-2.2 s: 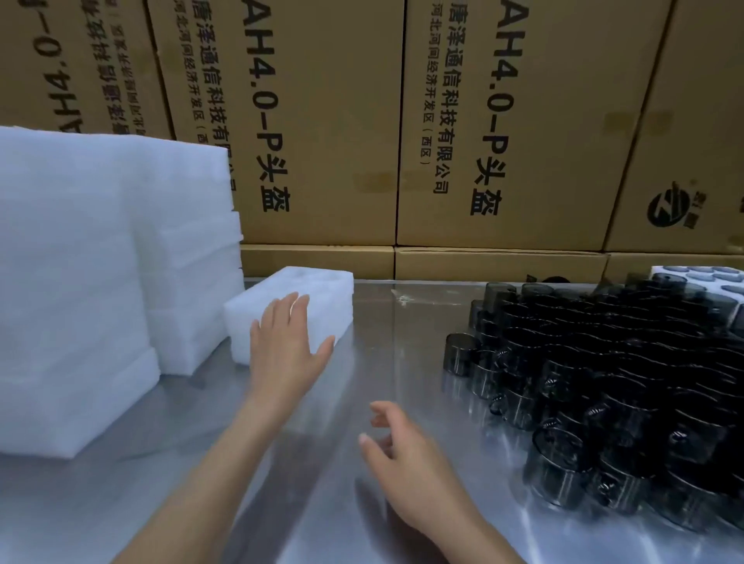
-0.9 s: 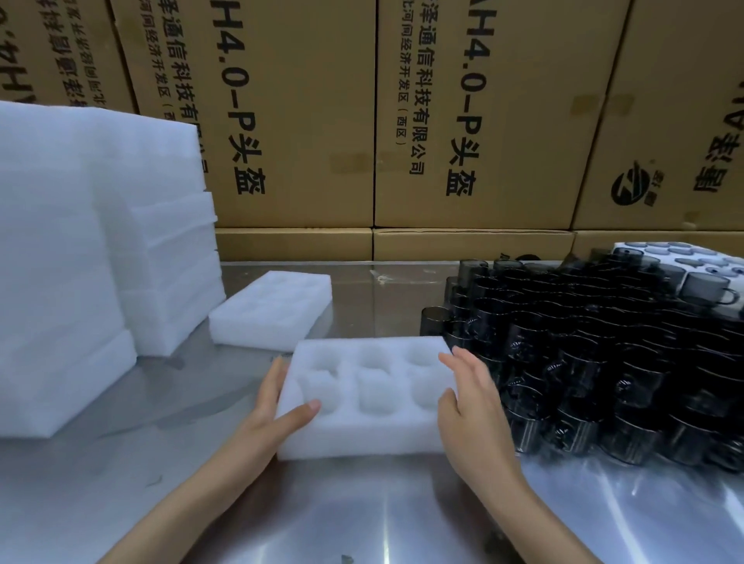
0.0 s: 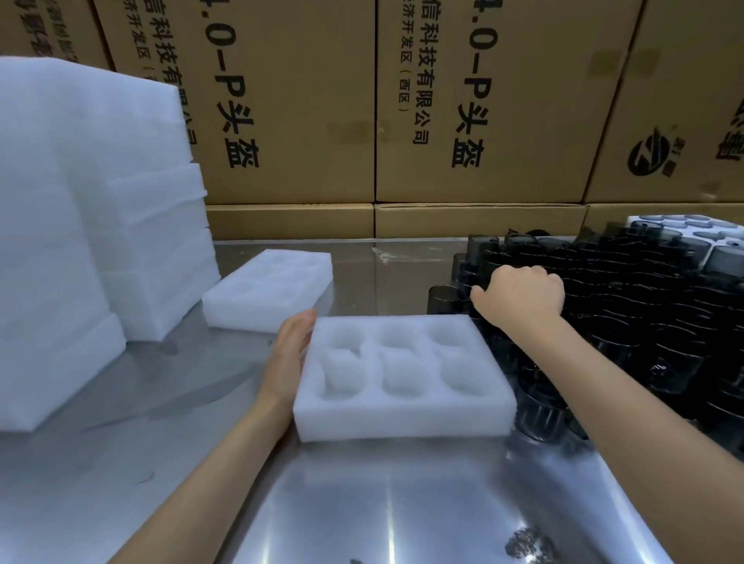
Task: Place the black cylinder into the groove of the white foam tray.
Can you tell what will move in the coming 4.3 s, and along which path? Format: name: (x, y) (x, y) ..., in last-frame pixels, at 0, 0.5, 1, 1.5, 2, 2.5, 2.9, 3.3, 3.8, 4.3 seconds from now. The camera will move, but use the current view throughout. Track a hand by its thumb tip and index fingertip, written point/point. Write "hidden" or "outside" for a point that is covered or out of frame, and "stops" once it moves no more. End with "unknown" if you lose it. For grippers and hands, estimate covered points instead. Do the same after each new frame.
smoky black glass cup: hidden (345, 306) (336, 324) (340, 332) (347, 334) stops
smoky black glass cup: hidden hidden hidden hidden hidden hidden (474, 275) (401, 311) (395, 321) (398, 333)
left hand: (314, 315)/(323, 318) (308, 304)/(313, 287) (320, 319)/(334, 303) (316, 336)/(340, 307) (321, 349)/(344, 323) (312, 337)/(336, 343) (304, 322)/(331, 327) (276, 314)/(322, 324) (297, 314)/(333, 322) (385, 347)/(397, 329)
right hand: (483, 284)/(505, 301) (356, 301)/(358, 307) (341, 317)/(350, 331) (364, 338)/(340, 306) (369, 332)/(348, 313) (503, 296)/(537, 318) (477, 260)/(479, 267) (405, 305)/(404, 313) (394, 316)/(390, 321) (418, 338)/(392, 314)

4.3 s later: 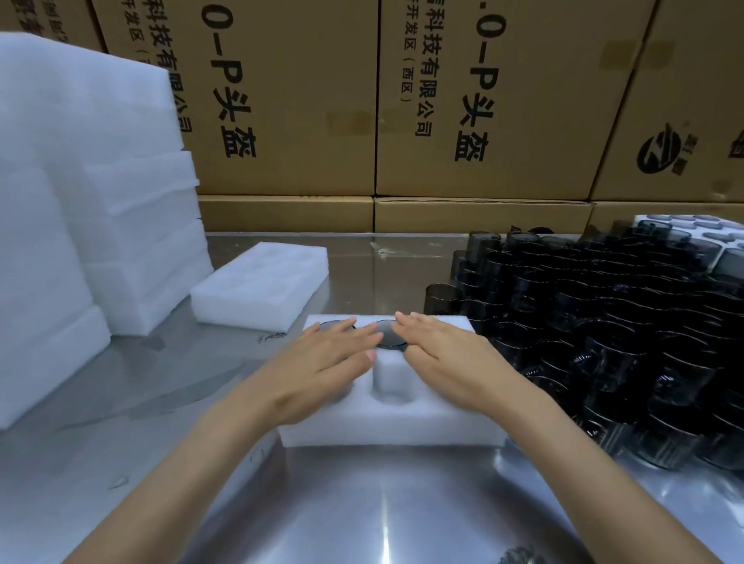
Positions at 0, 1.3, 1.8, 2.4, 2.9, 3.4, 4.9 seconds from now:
smoky black glass cup: hidden (527, 313) (446, 316) (448, 316) (446, 333) stops
smoky black glass cup: hidden hidden hidden hidden hidden (563, 299) (329, 346)
left hand: (375, 349)/(389, 329) (331, 319)/(356, 319) (326, 320)/(356, 320) (424, 347)/(440, 300) (410, 356)/(440, 329) (411, 338)/(424, 325) (333, 370)/(320, 301)
right hand: (410, 339)/(385, 313) (523, 295)/(530, 300) (445, 315)/(445, 318) (470, 319)/(443, 284) (457, 348)/(443, 334) (552, 278)/(559, 270) (326, 356)/(328, 301)

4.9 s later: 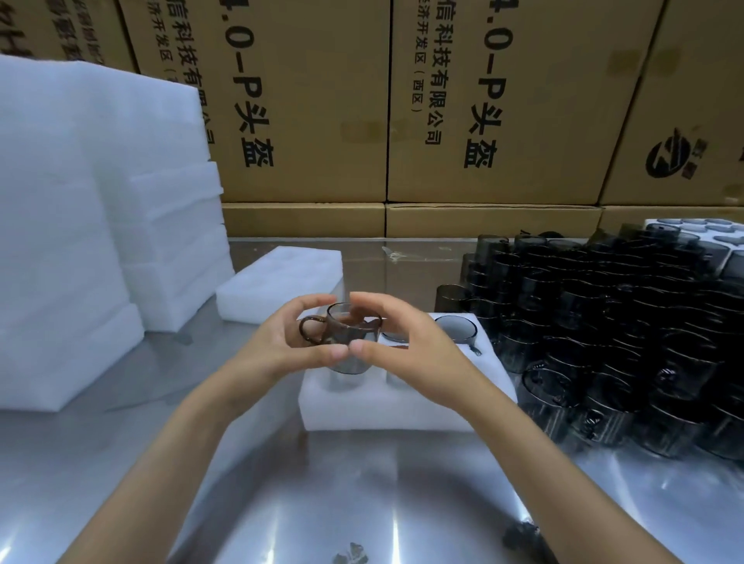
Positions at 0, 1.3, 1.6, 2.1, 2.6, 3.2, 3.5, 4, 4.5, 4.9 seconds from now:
smoky black glass cup: (348, 337) (339, 365) (337, 373) (348, 370) stops
smoky black glass cup: hidden hidden hidden hidden hidden (437, 342) (407, 352) (404, 356) (408, 367) (405, 371)
left hand: (351, 359)/(339, 297) (309, 391)/(325, 349) (320, 404)/(330, 370) (338, 363)/(353, 345) (349, 379)/(364, 369) (353, 376)/(368, 366) (353, 373)/(368, 366) (353, 375)/(370, 367) (377, 393)/(389, 351) (381, 405)/(390, 372)
right hand: (346, 345)/(347, 297) (357, 384)/(328, 334) (353, 386)/(330, 350) (467, 286)/(461, 271) (564, 306)/(571, 307) (428, 327)/(448, 348) (404, 347)/(418, 360) (417, 356)/(416, 366) (403, 378)/(397, 352) (393, 404)/(394, 337)

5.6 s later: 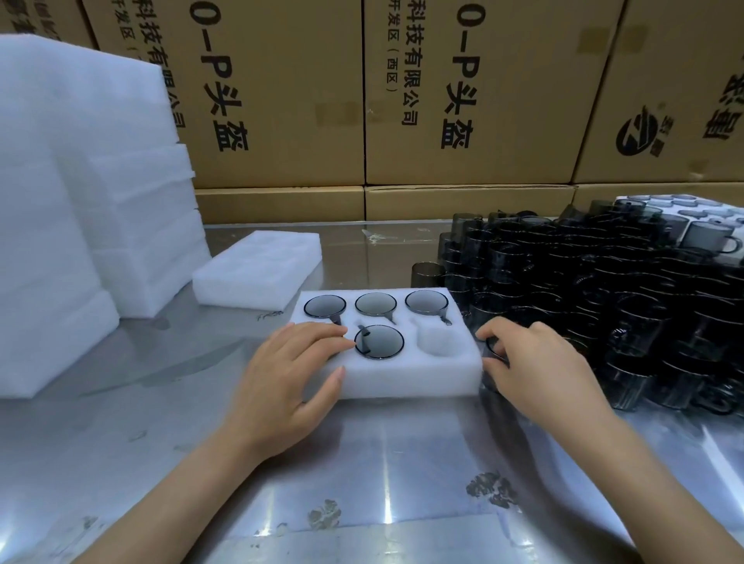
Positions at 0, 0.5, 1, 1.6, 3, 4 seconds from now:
white foam tray: (382, 343) (382, 343) (382, 343) (382, 343) (384, 341) (358, 191)
smoky black glass cup: (500, 355) (467, 308) (437, 324) (442, 328) (356, 209) (356, 209)
left hand: (339, 364)/(350, 346) (342, 370)/(352, 347) (343, 375)/(352, 348) (361, 367)/(372, 339) (374, 337)/(352, 290) (312, 181)/(320, 172)
right hand: (482, 350)/(477, 326) (484, 327)/(462, 311) (457, 327)/(432, 318) (433, 340)/(436, 281) (440, 361)/(460, 306) (408, 192)/(413, 175)

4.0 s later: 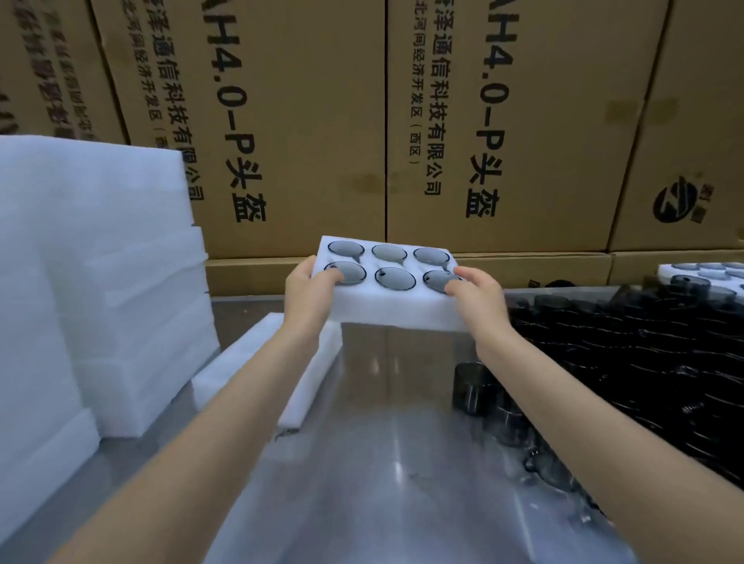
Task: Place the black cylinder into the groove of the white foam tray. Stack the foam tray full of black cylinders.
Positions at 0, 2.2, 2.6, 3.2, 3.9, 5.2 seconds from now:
white foam tray: (389, 283) (352, 294) stops
white foam tray: (265, 366) (265, 366) (265, 366) (265, 366) (270, 378) (400, 478)
left hand: (339, 277)/(348, 266) (343, 304)/(334, 302) (343, 305)/(339, 304) (386, 394)/(391, 378) (298, 407)/(282, 384) (338, 524)/(325, 513)

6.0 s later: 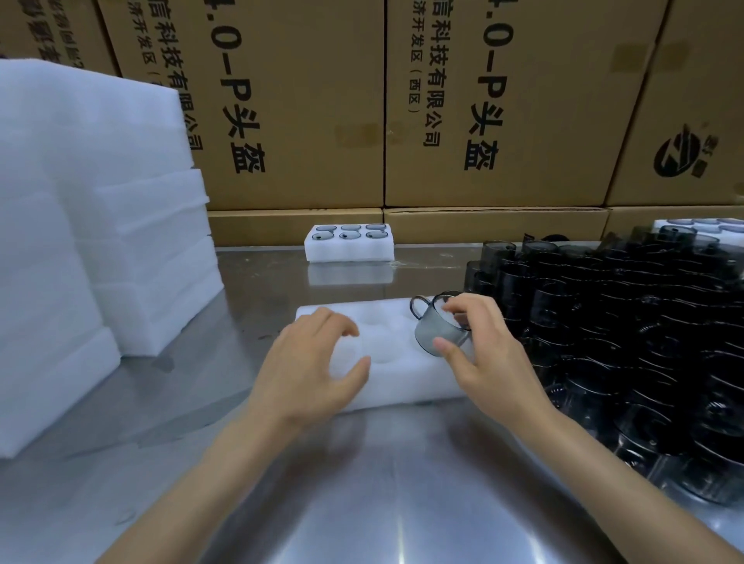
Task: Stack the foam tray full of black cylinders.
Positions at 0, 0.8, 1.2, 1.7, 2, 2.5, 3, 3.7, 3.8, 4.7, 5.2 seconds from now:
white foam tray: (381, 352) (381, 352) (381, 352) (381, 352) (378, 359) (400, 371) stops
smoky black glass cup: (439, 326) (432, 331) (426, 339) (459, 364) stops
smoky black glass cup: hidden hidden hidden (518, 375) (519, 368) (460, 290) (335, 310) (338, 326) stops
smoky black glass cup: hidden hidden hidden hidden hidden hidden hidden hidden hidden (539, 297) (431, 296)
left hand: (369, 357)/(358, 337) (416, 378)/(404, 330) (433, 396)/(429, 335) (405, 382)/(394, 348) (406, 382)/(387, 374) (429, 399)/(402, 398) (276, 315)/(299, 302) (316, 334)/(335, 304) (320, 341)/(351, 322) (316, 333)/(343, 336) (322, 335)/(343, 340)
right hand: (437, 340)/(439, 311) (423, 335)/(427, 286) (429, 352)/(419, 319) (522, 322)/(525, 332) (513, 350)/(517, 356) (463, 300)/(459, 311) (317, 304)/(336, 312) (341, 329)/(340, 289) (346, 351)/(343, 315) (535, 306)/(543, 298) (420, 267)/(437, 287)

